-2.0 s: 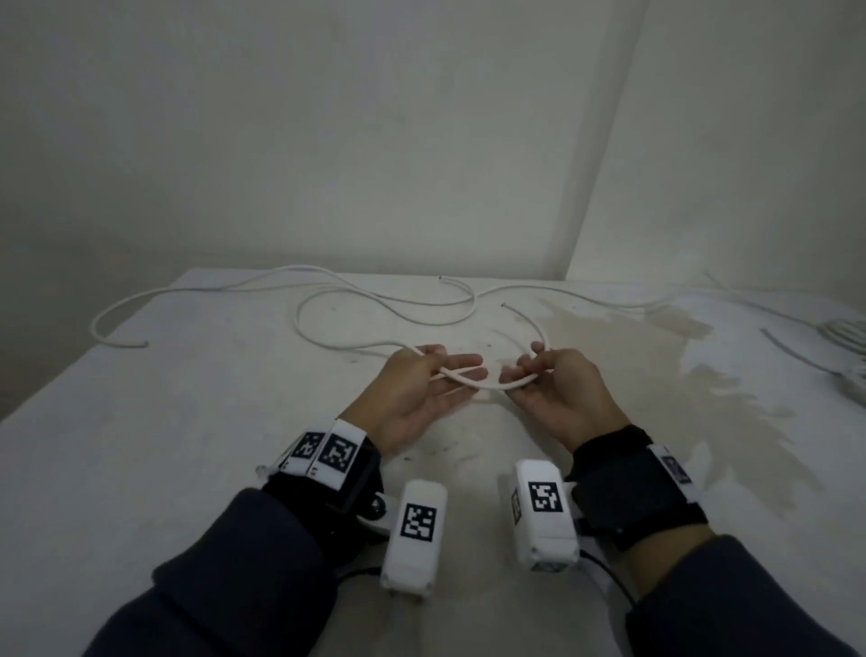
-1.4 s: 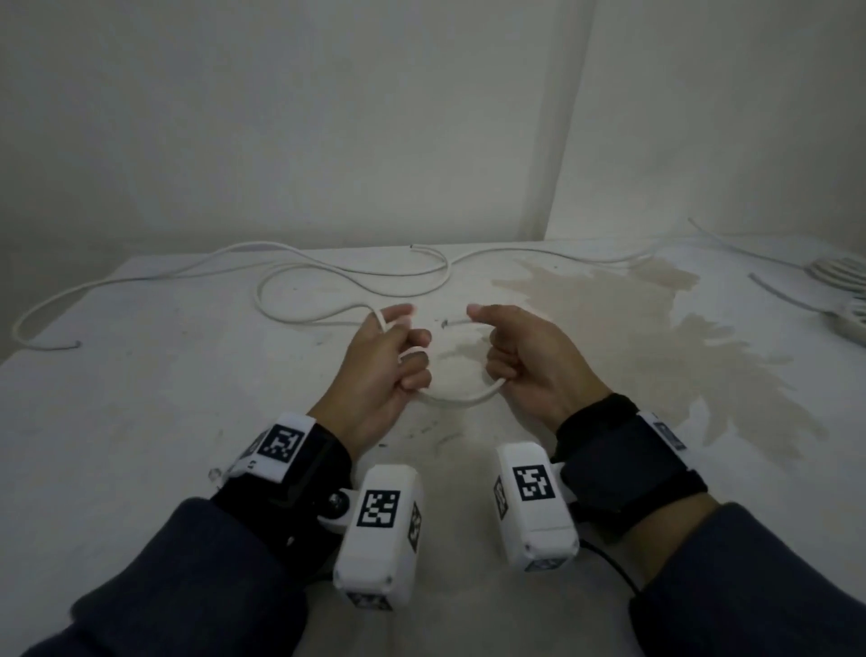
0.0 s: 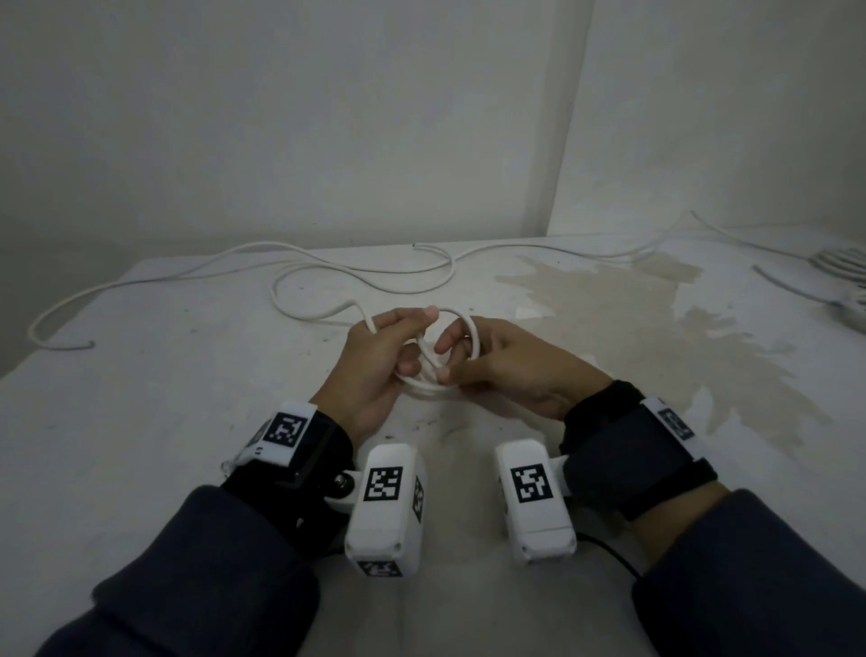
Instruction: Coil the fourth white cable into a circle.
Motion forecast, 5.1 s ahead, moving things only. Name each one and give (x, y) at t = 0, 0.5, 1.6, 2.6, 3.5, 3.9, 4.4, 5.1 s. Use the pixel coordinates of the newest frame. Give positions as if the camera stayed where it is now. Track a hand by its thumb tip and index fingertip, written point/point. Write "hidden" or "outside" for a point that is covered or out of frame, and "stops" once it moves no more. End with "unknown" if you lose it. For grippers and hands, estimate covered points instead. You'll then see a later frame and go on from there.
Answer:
shorter white cable: (422, 350) (436, 331) (457, 378) (443, 344) (473, 296) (464, 293) (476, 302) (451, 317)
left hand: (433, 313)/(429, 323) (459, 331)/(468, 315) (429, 298)/(422, 303) (440, 299)/(457, 295) (472, 283)/(485, 296) (444, 269)/(462, 277) (469, 318)/(471, 373) (441, 297)/(469, 277)
right hand: (436, 379)/(438, 354) (478, 287)/(461, 296) (450, 321)/(465, 332) (473, 304)/(468, 308) (463, 301)/(465, 301) (469, 280)/(460, 313) (525, 248)/(520, 274) (480, 294)/(485, 295)

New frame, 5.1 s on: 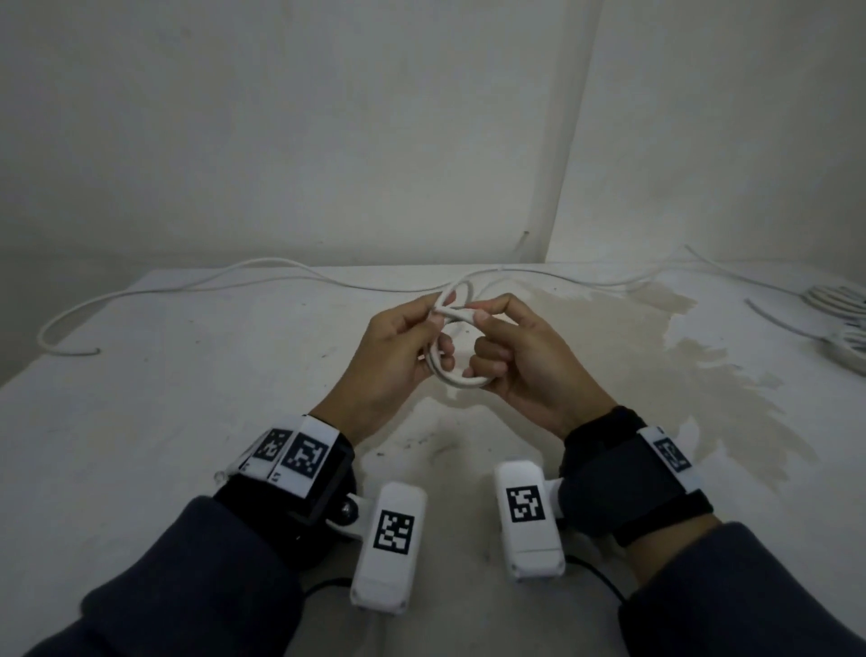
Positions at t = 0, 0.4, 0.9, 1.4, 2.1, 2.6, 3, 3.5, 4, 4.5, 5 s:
shorter white cable: (447, 339) (454, 344) (427, 306) (442, 316) (456, 298) (458, 311) (453, 335) (433, 348) (431, 343) (424, 336) (475, 316)
left hand: (437, 319)/(465, 301) (450, 305)/(467, 304) (411, 258)/(425, 259) (427, 266)/(445, 274) (463, 365)/(471, 382) (421, 301)/(432, 290) (429, 307)/(458, 294) (436, 293)/(445, 309) (437, 284)/(435, 314) (419, 274)/(424, 300) (433, 280)/(440, 310)
right hand: (475, 317)/(479, 319) (462, 313)/(467, 282) (470, 301)/(458, 276) (470, 315)/(435, 319) (505, 271)/(505, 306) (499, 295)/(488, 319) (482, 305)/(482, 307) (475, 305)/(487, 290) (466, 320)/(458, 333) (445, 338)/(428, 329) (481, 314)/(473, 340)

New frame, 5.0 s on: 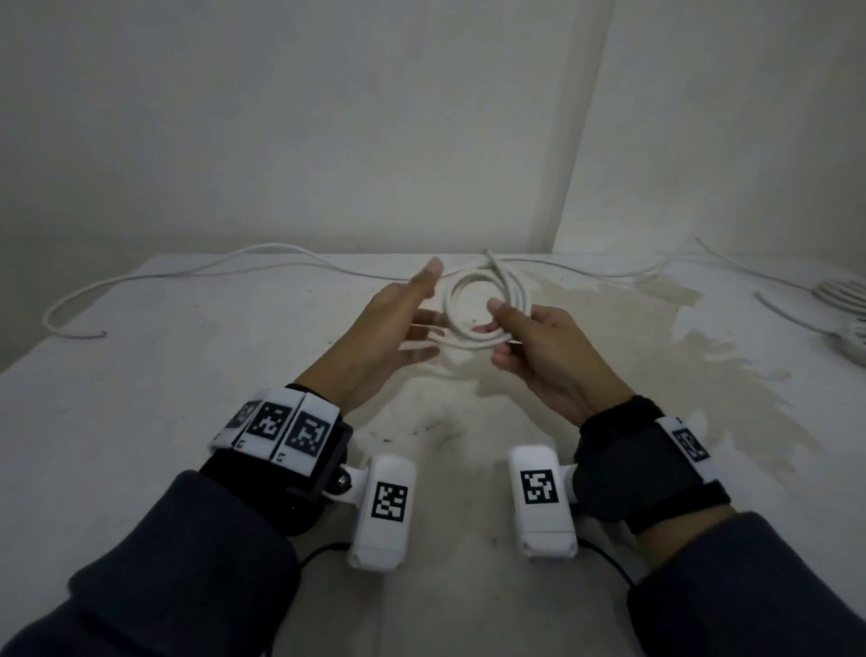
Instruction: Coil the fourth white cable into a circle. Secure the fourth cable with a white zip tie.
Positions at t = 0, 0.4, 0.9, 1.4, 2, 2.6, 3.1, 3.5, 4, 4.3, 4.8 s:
shorter white cable: (484, 303) (486, 288) (462, 328) (458, 368) (457, 348) (476, 332) (455, 359) (509, 360) (634, 394) (690, 419) (705, 417)
left hand: (443, 266)/(449, 297) (449, 297)/(449, 315) (443, 306)/(460, 315) (456, 298)/(461, 327) (434, 285)/(426, 316) (450, 297)/(473, 296) (436, 302)/(437, 324) (483, 307)/(492, 315) (620, 328)/(626, 351) (677, 357)/(673, 375) (698, 356)/(690, 376)
right hand: (490, 302)/(482, 327) (488, 290)/(470, 308) (473, 308)/(470, 340) (463, 339)/(472, 369) (467, 343)/(466, 316) (500, 290)/(476, 290) (470, 320)/(446, 303) (524, 307)/(520, 317) (656, 341)/(641, 352) (844, 414)/outside outside

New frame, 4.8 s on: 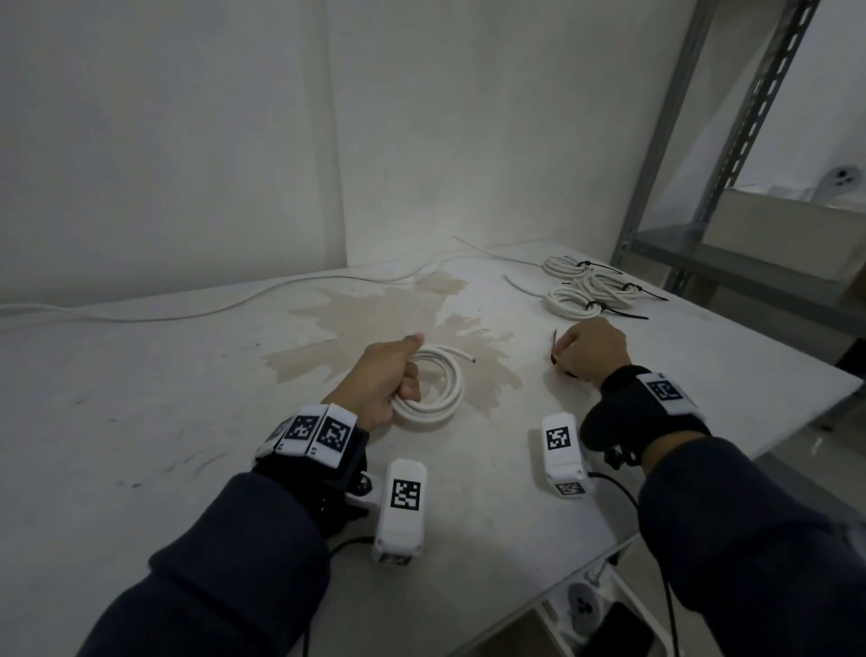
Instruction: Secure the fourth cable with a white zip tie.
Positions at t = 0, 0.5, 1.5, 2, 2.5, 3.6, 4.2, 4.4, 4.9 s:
shorter white cable: (429, 383) (375, 383) (253, 415) (264, 418) (263, 413) (261, 405) stops
white zip tie: hidden (434, 306) (269, 341) (283, 342) (264, 331) (265, 340) stops
left hand: (420, 336)/(409, 354) (367, 334)/(348, 348) (253, 354)/(233, 377) (263, 362)/(246, 380) (255, 362)/(248, 374) (247, 349)/(266, 341) (251, 343)/(273, 340) (256, 338)/(278, 353) (254, 345)/(278, 354)
right hand: (563, 354)/(557, 356) (423, 320)/(427, 287) (260, 385)/(265, 368) (270, 393)/(273, 375) (249, 375)/(256, 366) (269, 343)/(254, 322) (257, 342)/(254, 335) (262, 339)/(253, 331) (256, 349)/(251, 331)

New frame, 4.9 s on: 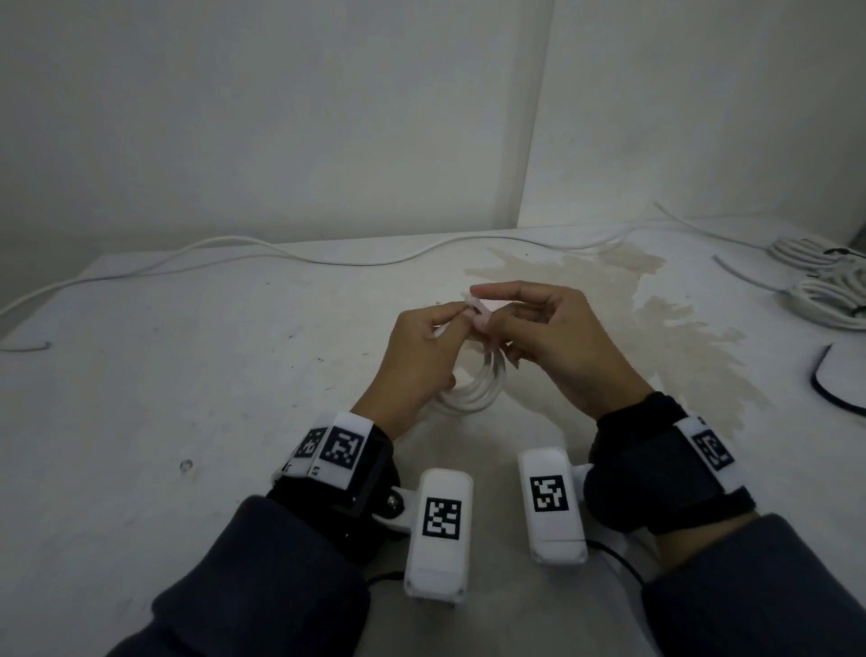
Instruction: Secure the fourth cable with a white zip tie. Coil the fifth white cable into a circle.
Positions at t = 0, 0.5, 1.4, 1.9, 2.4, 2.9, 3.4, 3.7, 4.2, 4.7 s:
shorter white cable: (471, 373) (475, 376) (487, 399) (485, 396) (494, 394) (616, 338) (700, 260) (784, 254) (792, 256) (787, 267)
white zip tie: (476, 306) (488, 312) (516, 326) (509, 318) (526, 325) (675, 274) hidden hidden hidden hidden
long white cable: (363, 264) (363, 264) (363, 264) (363, 264) (363, 264) (363, 264) (363, 264) (539, 254) (516, 180) (520, 230)
left hand: (468, 308)/(490, 321) (478, 312)/(505, 320) (492, 332)/(515, 357) (491, 317)/(506, 344) (525, 327)/(519, 347) (682, 269)/(668, 290) (717, 202)/(701, 219) (668, 237)/(628, 215) (582, 147)/(590, 150) (597, 195)/(571, 212)
right hand: (477, 314)/(472, 293) (480, 322)/(487, 310) (532, 275)/(523, 285) (502, 299)/(499, 290) (522, 297)/(524, 305) (671, 253)/(677, 254) (746, 232)/(743, 248) (814, 240)/(818, 247) (833, 241)/(831, 252) (741, 177)/(687, 228)

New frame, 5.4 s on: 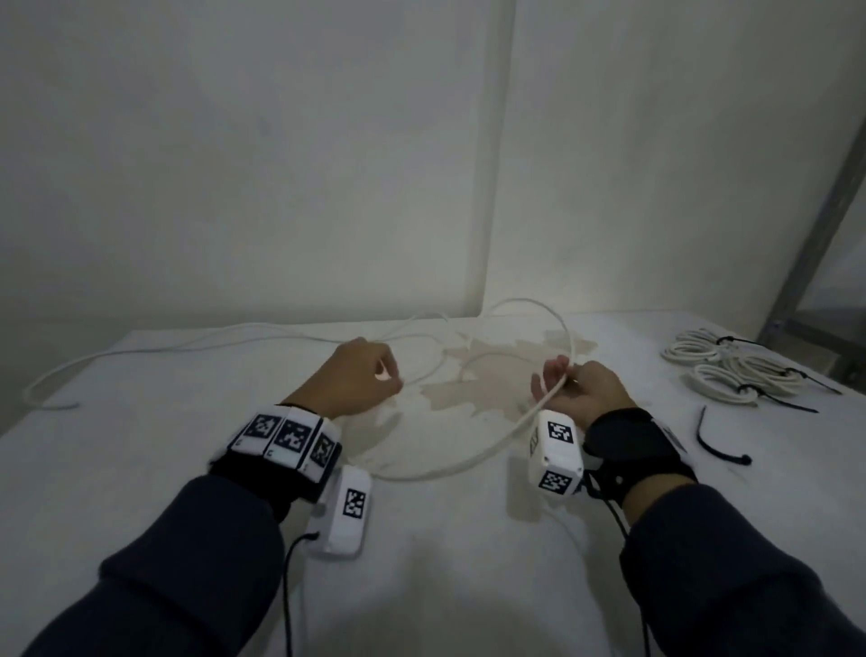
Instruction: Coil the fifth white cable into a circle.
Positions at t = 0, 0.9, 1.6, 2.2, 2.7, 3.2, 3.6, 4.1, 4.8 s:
long white cable: (433, 473) (352, 406) (359, 425) (360, 388) (394, 365) (362, 378) (352, 381) (361, 395) (387, 348)
left hand: (405, 378)/(395, 380) (329, 379)/(326, 368) (352, 374)/(363, 390) (343, 358)/(358, 365) (425, 398)/(437, 403) (400, 379)/(411, 373) (388, 372)/(397, 374) (423, 400)/(431, 396) (400, 359)/(415, 382)
right hand: (563, 376)/(559, 360) (505, 361)/(501, 367) (518, 370)/(510, 363) (488, 365)/(487, 366) (435, 383)/(448, 371) (408, 409)/(423, 370) (417, 412)/(415, 372) (444, 357)/(429, 354) (415, 376)/(417, 370)

